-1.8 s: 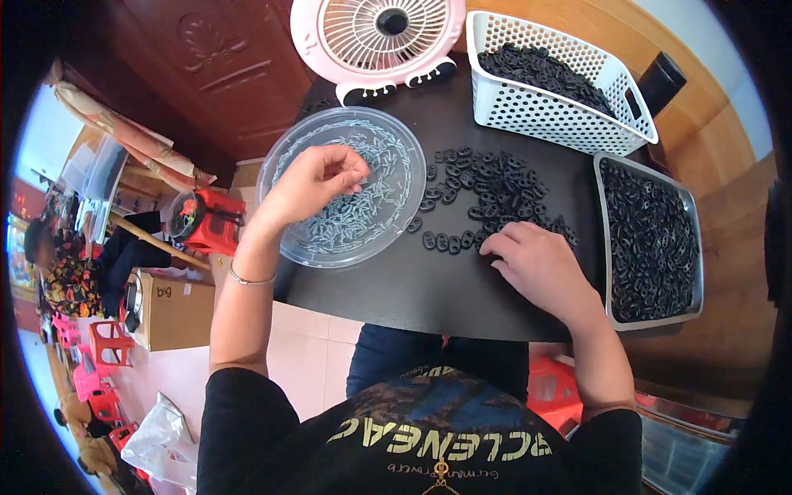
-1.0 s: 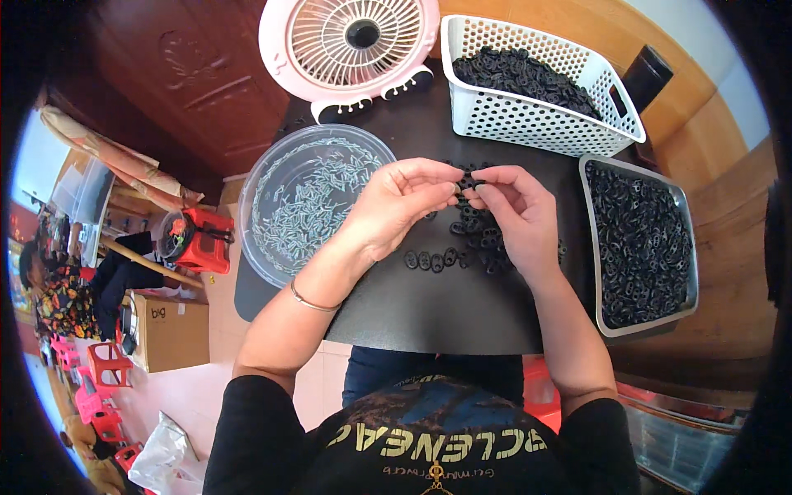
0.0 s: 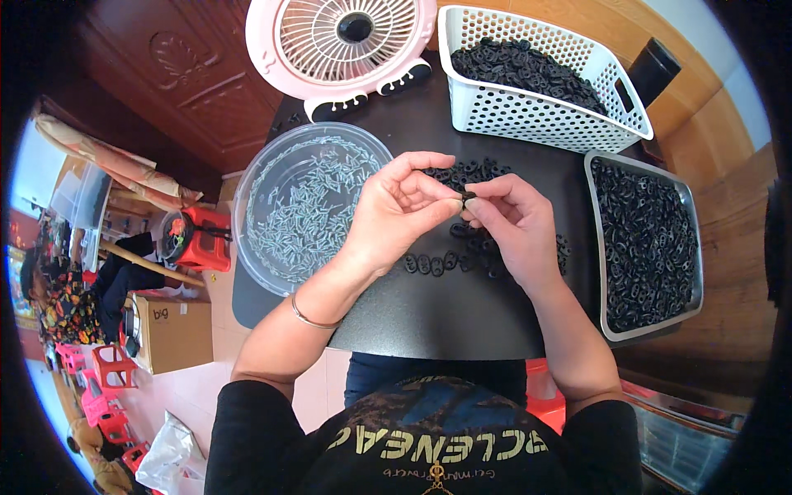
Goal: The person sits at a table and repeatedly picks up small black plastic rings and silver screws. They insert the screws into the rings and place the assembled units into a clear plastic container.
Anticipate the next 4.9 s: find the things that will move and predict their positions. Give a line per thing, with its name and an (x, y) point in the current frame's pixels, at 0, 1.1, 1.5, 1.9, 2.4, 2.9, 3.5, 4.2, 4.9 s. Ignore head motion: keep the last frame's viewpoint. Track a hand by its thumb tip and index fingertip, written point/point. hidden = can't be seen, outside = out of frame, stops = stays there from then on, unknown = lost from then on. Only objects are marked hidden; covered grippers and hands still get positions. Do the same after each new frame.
black oval plastic piece: (468, 197) (481, 187) (480, 194) (467, 201) (465, 201) (467, 201) (464, 200) (463, 202) (465, 207)
left hand: (456, 204)/(455, 166) (459, 215)/(460, 202) (454, 239)/(461, 217) (448, 199)/(450, 187) (442, 196)/(444, 181) (443, 197)/(444, 184) (446, 200)/(448, 187) (452, 206)/(452, 196) (452, 214)/(455, 204)
right hand: (474, 204)/(471, 191) (491, 190)/(487, 181) (486, 203)/(485, 189) (477, 214)/(480, 197) (475, 208)/(477, 194) (476, 208)/(477, 194) (475, 210)/(476, 196) (471, 214)/(478, 201) (469, 219)/(479, 212)

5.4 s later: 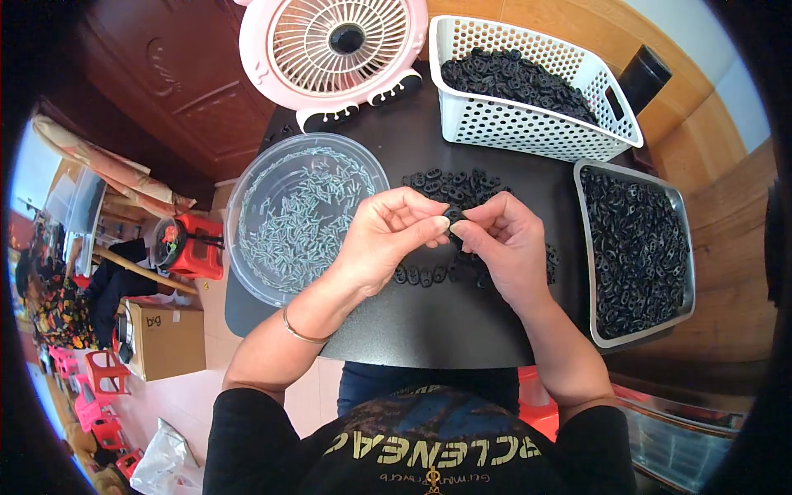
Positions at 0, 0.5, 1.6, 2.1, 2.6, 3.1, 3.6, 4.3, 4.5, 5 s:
black oval plastic piece: (453, 217) (451, 233) hidden hidden hidden hidden hidden hidden hidden hidden
black oval plastic ring: (453, 214) (451, 232) hidden hidden hidden hidden hidden hidden hidden hidden
black oval plastic piece: (454, 273) (454, 273) (454, 273) (454, 273) (459, 246) (464, 213) (458, 216) (456, 220) stops
small silver screw: hidden hidden hidden (372, 208) (439, 212) (438, 211) (444, 215) (445, 221) (445, 224) hidden
left hand: (441, 223)/(443, 213) (438, 227)/(435, 210) (323, 214)/(326, 209) (366, 208)/(363, 201) (433, 216)/(437, 205) (431, 216)/(431, 202) (435, 219)/(435, 204) (436, 225)/(434, 205) (436, 227)/(436, 203) (434, 218)/(431, 221)
right hand: (458, 226)/(468, 219) (446, 252)/(443, 216) (502, 53)/(539, 20) (457, 255)/(449, 246) (454, 251)/(448, 238) (466, 215)/(463, 200) (465, 219)/(459, 195) (459, 223)/(466, 203) stops

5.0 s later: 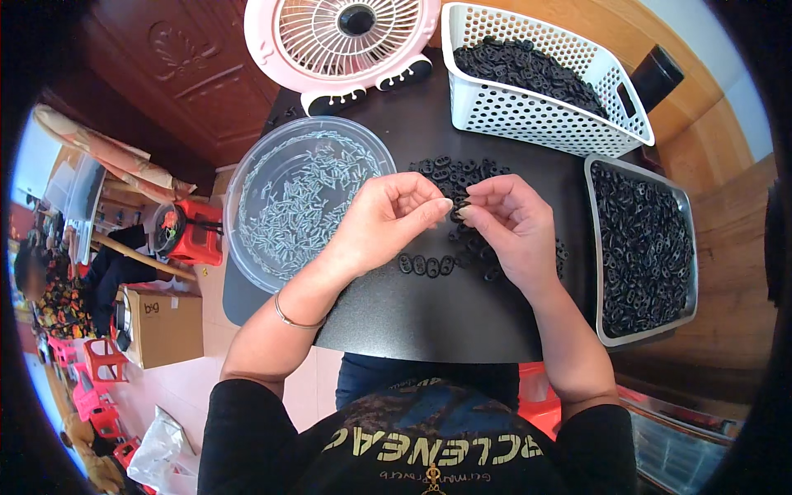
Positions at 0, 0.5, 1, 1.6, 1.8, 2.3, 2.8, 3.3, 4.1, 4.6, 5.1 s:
black oval plastic piece: (460, 208) (461, 210) (456, 207) (457, 206) (456, 206) (483, 188) (484, 189) (482, 192) (466, 205) (461, 207) (460, 213)
black oval plastic ring: (447, 265) (447, 265) (447, 265) (447, 265) (447, 265) (447, 265) (447, 265) (445, 253) (451, 199) (457, 205) (459, 210)
left hand: (443, 206)/(440, 210) (446, 215)/(444, 213) (447, 201)/(446, 215) (444, 200)/(446, 208) (443, 201)/(445, 209) (453, 237)/(460, 222) (449, 269)/(446, 246) (446, 260)/(451, 244) (444, 209)/(449, 187) (450, 215)/(452, 192) (450, 219)/(453, 200)
right hand: (467, 211)/(472, 193) (467, 215)/(473, 198) (471, 212)/(472, 201) (472, 209)/(466, 192) (470, 209)/(464, 192) (488, 196)/(488, 183) (486, 197)/(490, 183) (481, 199)/(477, 177) (474, 211)/(475, 195) (471, 213)/(474, 199) (472, 218)/(475, 206)

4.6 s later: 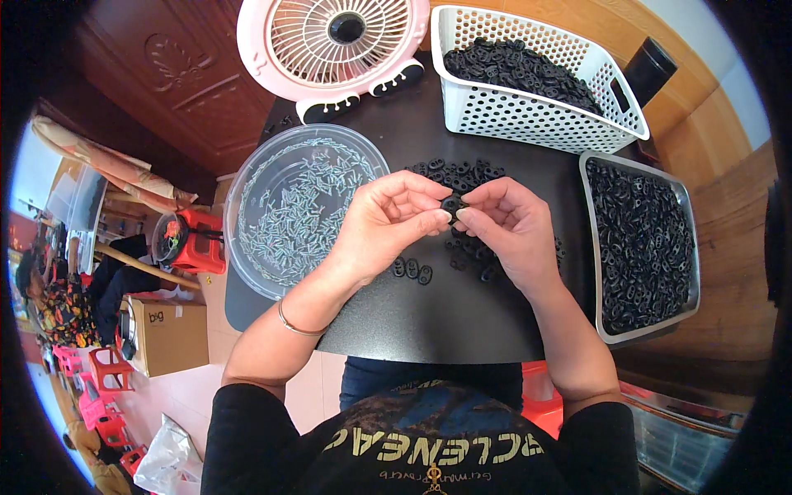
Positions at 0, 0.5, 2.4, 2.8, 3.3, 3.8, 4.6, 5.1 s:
black oval plastic piece: (454, 209) (453, 215) (506, 11) hidden hidden hidden hidden hidden
black oval plastic ring: (452, 207) (453, 212) (502, 10) hidden hidden hidden hidden hidden
small silver screw: hidden hidden hidden hidden hidden hidden (383, 209) (429, 199)
left hand: (444, 217)/(446, 194) (444, 221)/(447, 202) (347, 202)/(348, 197) (339, 253)/(343, 246) (336, 238)/(340, 230) (346, 242)/(351, 233) (376, 214)/(370, 208) (423, 200)/(430, 188)
right hand: (465, 215)/(468, 201) (466, 219)/(469, 207) (494, 31)/(515, 11) (485, 127)/(490, 95) (487, 192)/(484, 174) (479, 198)/(474, 188) (461, 264)/(453, 250) (458, 237)/(447, 222)

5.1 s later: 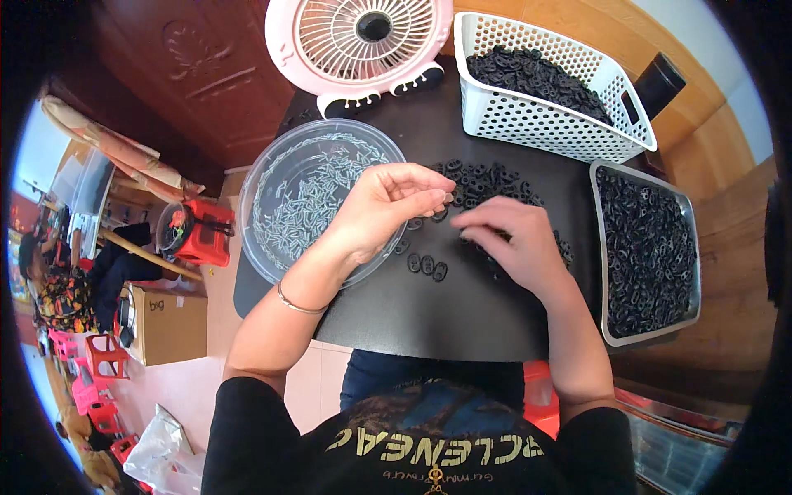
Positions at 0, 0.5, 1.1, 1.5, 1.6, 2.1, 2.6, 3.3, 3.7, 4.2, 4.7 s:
black oval plastic piece: hidden (467, 213) (468, 214) (469, 209) (466, 210) (463, 210) (467, 213) (502, 184) (498, 185) (492, 196) (498, 191)
small silver screw: (449, 197) (457, 209) (462, 217) hidden hidden hidden hidden hidden hidden hidden hidden
left hand: (443, 197)/(450, 187) (449, 212)/(450, 187) (454, 219)/(454, 183) (454, 206)/(454, 211) (455, 206)/(454, 214) (451, 206)/(451, 213) (454, 215)/(454, 213) (457, 240)/(474, 218) (455, 244)/(466, 232) (455, 249)/(466, 233) (451, 203)/(451, 191)
right hand: (474, 236)/(464, 221) (474, 220)/(474, 203) (472, 223)/(474, 211) (476, 215)/(481, 202) (475, 219)/(478, 207) (473, 220)/(472, 199) (475, 217)/(472, 208) (511, 184)/(506, 177) (504, 189)/(500, 176) (496, 202)/(494, 185) (496, 203)/(494, 184)

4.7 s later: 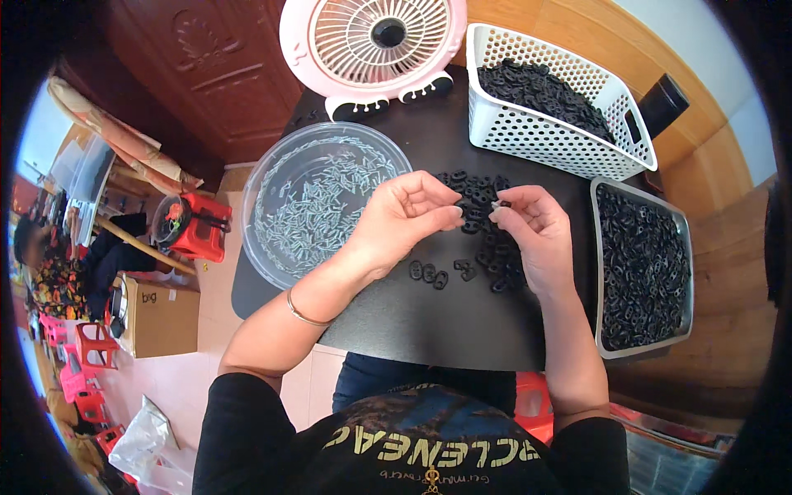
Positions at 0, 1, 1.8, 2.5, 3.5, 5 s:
black oval plastic piece: (500, 204) (473, 218) (471, 220) (470, 232) hidden hidden
black oval plastic ring: (465, 207) (470, 215) (471, 219) (470, 230) hidden hidden
left hand: (454, 214)/(455, 202) (458, 220)/(459, 206) (459, 229)/(461, 216) (457, 226)/(453, 205) (361, 226)/(363, 221) (435, 230)/(426, 225)
right hand: (497, 215)/(496, 196) (480, 227)/(484, 216) (479, 229)/(485, 222) (462, 248)/(466, 216) (537, 74)/(569, 48) (463, 268)/(461, 253)

